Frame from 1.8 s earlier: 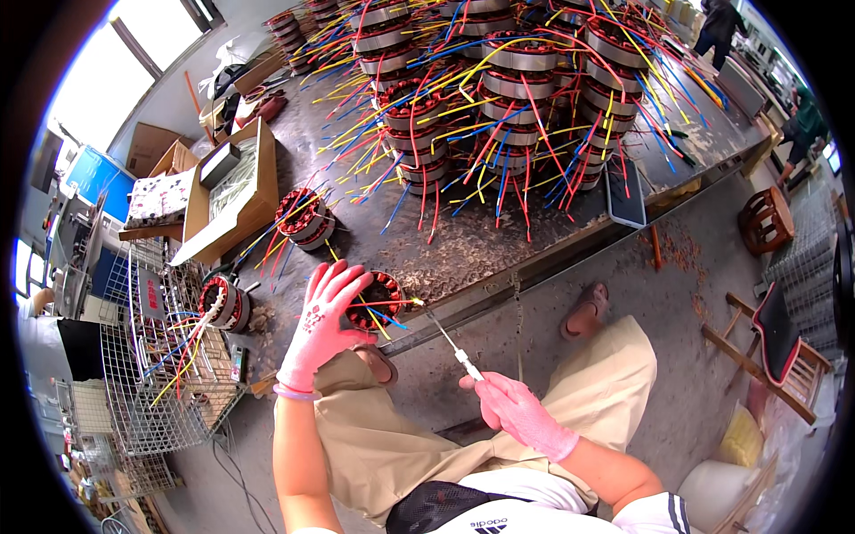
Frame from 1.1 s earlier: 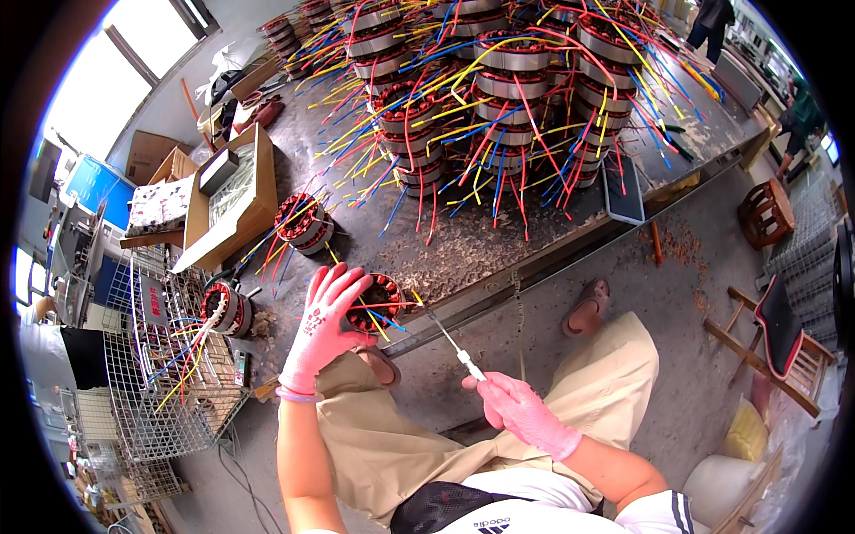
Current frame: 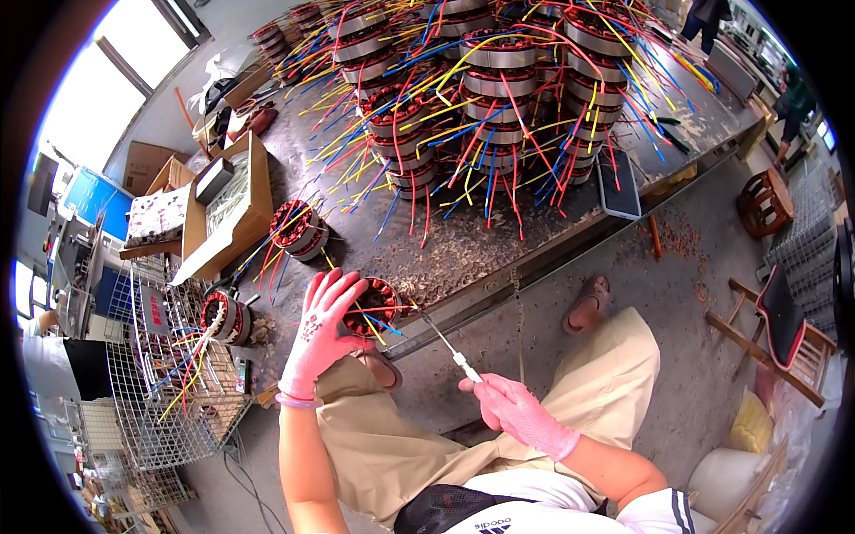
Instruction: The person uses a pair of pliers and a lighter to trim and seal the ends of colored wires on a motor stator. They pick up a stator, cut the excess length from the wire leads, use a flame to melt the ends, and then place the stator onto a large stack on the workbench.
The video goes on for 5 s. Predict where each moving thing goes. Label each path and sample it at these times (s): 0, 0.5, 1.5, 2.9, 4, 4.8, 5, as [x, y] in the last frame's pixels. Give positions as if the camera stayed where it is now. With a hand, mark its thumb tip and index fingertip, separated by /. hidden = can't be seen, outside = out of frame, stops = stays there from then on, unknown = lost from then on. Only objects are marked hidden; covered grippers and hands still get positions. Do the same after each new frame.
small gas torch with white handle: [461, 360] [461, 361] [460, 360] [509, 347] [511, 350] [555, 342] [552, 343]
motor stator with colored wire leads: [370, 307] [368, 307] hidden [267, 276] [279, 217] stops
right hand: [479, 388]/[460, 389] [478, 388]/[460, 390] [477, 387]/[459, 390] [527, 373]/[506, 373] [529, 377]/[505, 375] [570, 368]/[546, 376] [570, 368]/[547, 375]

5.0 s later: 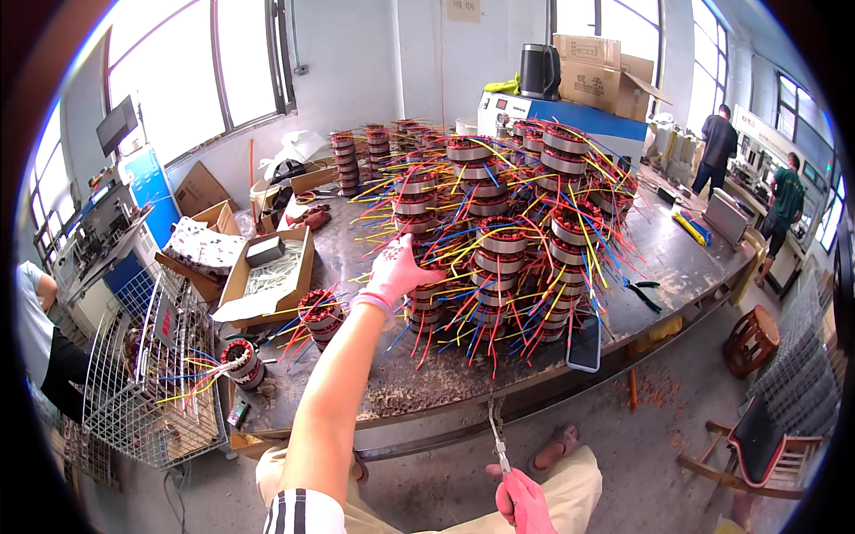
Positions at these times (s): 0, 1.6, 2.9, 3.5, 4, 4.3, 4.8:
small gas torch with white handle: [501, 451] [455, 459] [433, 464] [434, 465] [435, 465] [428, 467] [423, 468]
motor stator with colored wire leads: [422, 264] [354, 381] [356, 391] stops
left hand: [441, 277]/[406, 232] [380, 376]/[363, 372] [374, 414]/[351, 363] [372, 417]/[365, 362] [370, 422]/[369, 364] [352, 422]/[355, 367] [359, 420]/[353, 365]
right hand: [512, 471]/[493, 476] [463, 479]/[450, 478] [443, 482]/[430, 482] [444, 482]/[431, 484] [442, 486]/[432, 484] [437, 488]/[427, 486] [433, 486]/[421, 486]

